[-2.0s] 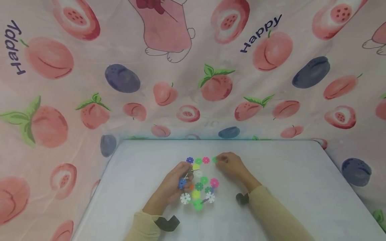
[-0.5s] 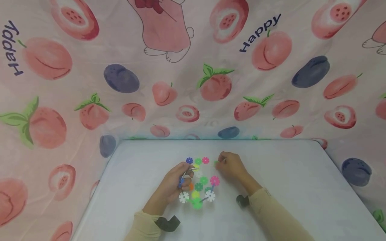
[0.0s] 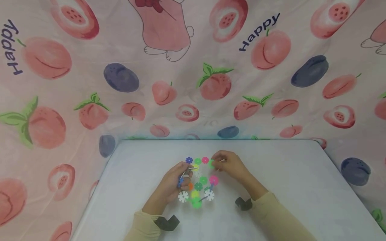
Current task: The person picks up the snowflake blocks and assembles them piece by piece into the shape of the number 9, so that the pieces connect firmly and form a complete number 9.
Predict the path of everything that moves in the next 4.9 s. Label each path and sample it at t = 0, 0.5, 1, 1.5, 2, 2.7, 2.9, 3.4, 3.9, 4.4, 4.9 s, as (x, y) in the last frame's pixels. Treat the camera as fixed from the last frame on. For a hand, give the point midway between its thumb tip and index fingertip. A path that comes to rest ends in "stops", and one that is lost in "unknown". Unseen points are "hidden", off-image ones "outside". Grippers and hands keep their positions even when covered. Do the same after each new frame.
multicolored snowflake block assembly: (195, 190) (195, 190) (194, 190) (195, 190) (196, 191) (197, 191) (198, 192) (198, 191) (197, 185) stops
light green snowflake block: (213, 163) (208, 168) (205, 169) (203, 170) (201, 169) (200, 168) (201, 170) (201, 169) (197, 164) (191, 161) (189, 163)
right hand: (213, 162) (211, 166) (208, 167) (206, 168) (205, 169) (205, 169) (207, 170) (205, 168) (209, 168) (211, 170) (215, 168)

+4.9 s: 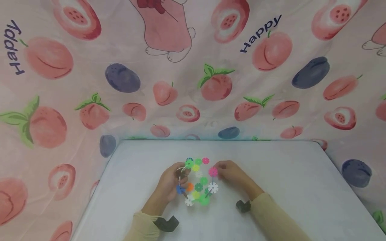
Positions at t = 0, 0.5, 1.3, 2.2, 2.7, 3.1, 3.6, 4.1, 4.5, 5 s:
multicolored snowflake block assembly: (197, 184) (196, 184) (199, 189) (199, 191) (196, 186) (194, 191) (197, 192) stops
light green snowflake block: (189, 163) (188, 163) (192, 167) (195, 170) (186, 165) (186, 169) (186, 171) (187, 176) stops
light green snowflake block: (204, 181) (204, 181) (204, 166) (199, 168) (191, 165) (191, 167) stops
orange snowflake block: hidden (219, 164) (219, 164) (219, 164) (219, 164) (219, 165) (215, 168) (207, 165) (202, 167) (200, 168)
left hand: (185, 165) (186, 165) (190, 168) (193, 170) (185, 166) (188, 166) (188, 170) (193, 171) stops
right hand: (215, 169) (205, 182) (207, 167) (202, 172) (215, 156) (219, 165) (217, 166) (210, 163) (205, 165) (203, 166)

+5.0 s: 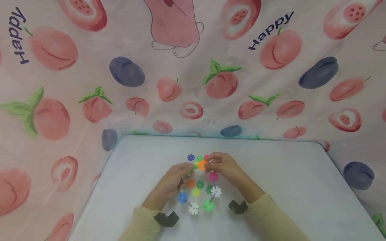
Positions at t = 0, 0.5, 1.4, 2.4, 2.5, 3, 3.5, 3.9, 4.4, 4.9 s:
multicolored snowflake block assembly: (199, 191) (200, 189) (201, 188) (201, 182) (200, 182) (198, 184) (199, 183) (198, 184) (198, 187) (199, 188)
light green snowflake block: (191, 173) (187, 168) (188, 169) (185, 165) (184, 164) (183, 172) (181, 174) (181, 173) (185, 176) (187, 177)
light green snowflake block: (195, 167) hidden hidden hidden hidden (187, 167) (184, 167) (184, 168) hidden hidden
orange snowflake block: (202, 165) (203, 165) (202, 165) (199, 161) (198, 161) (192, 162) (189, 160) (190, 162) (194, 165) (195, 166)
dark green snowflake block: (209, 189) (209, 189) (209, 189) (209, 189) (209, 189) (209, 189) (209, 189) (207, 177) (205, 163) (203, 166)
left hand: (196, 168) (198, 169) (199, 169) (195, 163) (194, 163) (189, 165) (188, 161) (189, 161) (194, 162) (195, 162)
right hand: (205, 164) (207, 165) (207, 167) (211, 165) (211, 167) (212, 166) (211, 182) (211, 180) (208, 165) (206, 168)

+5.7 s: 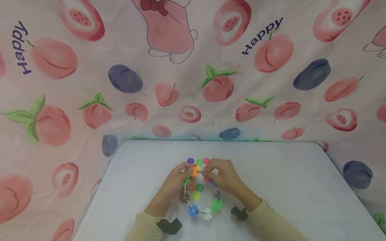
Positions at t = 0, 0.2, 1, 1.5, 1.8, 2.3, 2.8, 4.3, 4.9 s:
multicolored snowflake block assembly: (201, 193) (200, 192) (200, 192) (200, 192) (201, 192) (201, 189) (200, 183) (201, 172) (198, 168)
light green snowflake block: (186, 182) (186, 182) (182, 182) (183, 182) (185, 183) (184, 182) (183, 180) (185, 174) (182, 172)
orange snowflake block: (195, 171) (195, 170) (191, 172) (192, 172) (194, 172) (193, 170) (188, 166) (188, 160) (184, 157)
dark green snowflake block: (201, 171) (200, 171) (198, 170) (199, 172) (200, 171) (198, 169) (194, 164) hidden hidden
left hand: (196, 167) (196, 167) (191, 168) (193, 168) (195, 170) (193, 170) (190, 165) (196, 175) (193, 182)
right hand: (204, 173) (203, 172) (208, 171) (207, 170) (207, 171) (207, 168) (211, 171) (212, 156) (212, 155)

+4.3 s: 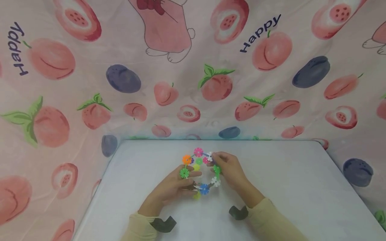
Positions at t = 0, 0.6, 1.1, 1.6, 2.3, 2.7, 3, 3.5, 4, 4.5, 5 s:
multicolored snowflake block assembly: (200, 171) (197, 167) (194, 162) (191, 162) (185, 159) (181, 160) (182, 161) (179, 161) stops
light green snowflake block: (185, 173) (181, 171) (177, 168) (174, 169) (171, 165) (167, 169) (167, 169) (164, 167) (165, 166) (164, 167) (164, 169)
light green snowflake block: hidden hidden hidden (174, 162) (170, 158) (165, 162) (166, 162) (162, 161) (163, 160) hidden hidden
orange snowflake block: (187, 159) (183, 156) (177, 153) (174, 154) (170, 151) (163, 155) (165, 155) (162, 154) (162, 152) (161, 154) (160, 158)
white snowflake block: hidden hidden hidden hidden hidden (201, 175) (200, 173) (199, 172) (199, 170) (200, 168) (199, 167)
left hand: (195, 174) (192, 181) (194, 172) (193, 176) (188, 169) (182, 177) (181, 178) (178, 174) (179, 173) (185, 164) (188, 165)
right hand: (212, 156) (212, 154) (212, 157) (209, 169) (201, 176) (201, 176) (203, 173) stops

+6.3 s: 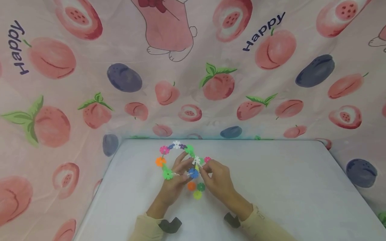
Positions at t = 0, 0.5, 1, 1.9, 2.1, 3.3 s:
multicolored snowflake block assembly: (179, 161) (178, 161) (176, 158) (176, 158) (176, 160) (168, 160)
light green snowflake block: (168, 174) (165, 172) (163, 171) (163, 172) (164, 172) (155, 169)
orange snowflake block: (160, 161) (158, 160) (158, 157) (157, 159) (157, 160) (150, 154)
white snowflake block: (199, 167) (198, 166) (196, 166) (197, 166) (198, 166) (188, 167)
left hand: (191, 167) (188, 165) (185, 162) (188, 162) (188, 161) (181, 163)

